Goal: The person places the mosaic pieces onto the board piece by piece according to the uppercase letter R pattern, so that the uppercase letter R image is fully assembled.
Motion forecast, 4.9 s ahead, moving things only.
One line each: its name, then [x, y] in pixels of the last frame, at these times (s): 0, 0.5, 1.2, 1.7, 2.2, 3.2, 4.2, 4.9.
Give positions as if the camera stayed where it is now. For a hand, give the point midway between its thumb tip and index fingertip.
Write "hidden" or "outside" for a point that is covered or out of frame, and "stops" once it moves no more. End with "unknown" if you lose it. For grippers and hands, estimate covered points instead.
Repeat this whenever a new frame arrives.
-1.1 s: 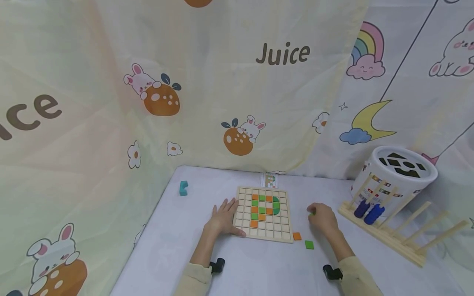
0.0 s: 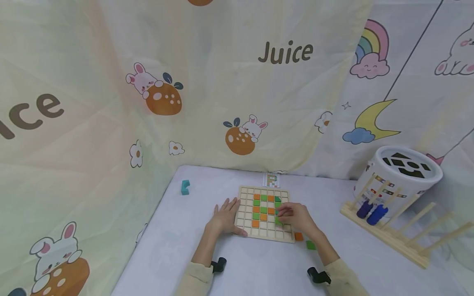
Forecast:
green square mosaic tile: [278, 220] [270, 223] stops
green square mosaic tile: [311, 245] [311, 245] [311, 245] [311, 245] [311, 245] [308, 243] [277, 226] [256, 229]
right hand: [280, 217] [270, 219] [271, 222] [284, 218] [302, 227] [309, 242] [279, 223] [259, 226]

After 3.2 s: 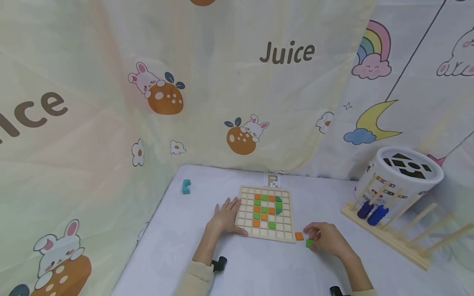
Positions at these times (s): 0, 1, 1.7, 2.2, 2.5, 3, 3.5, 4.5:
green square mosaic tile: [309, 243] [277, 226] [256, 229] stops
right hand: [310, 242] [279, 223] [259, 225] [258, 229] [258, 229] [277, 223] [293, 226] [301, 234]

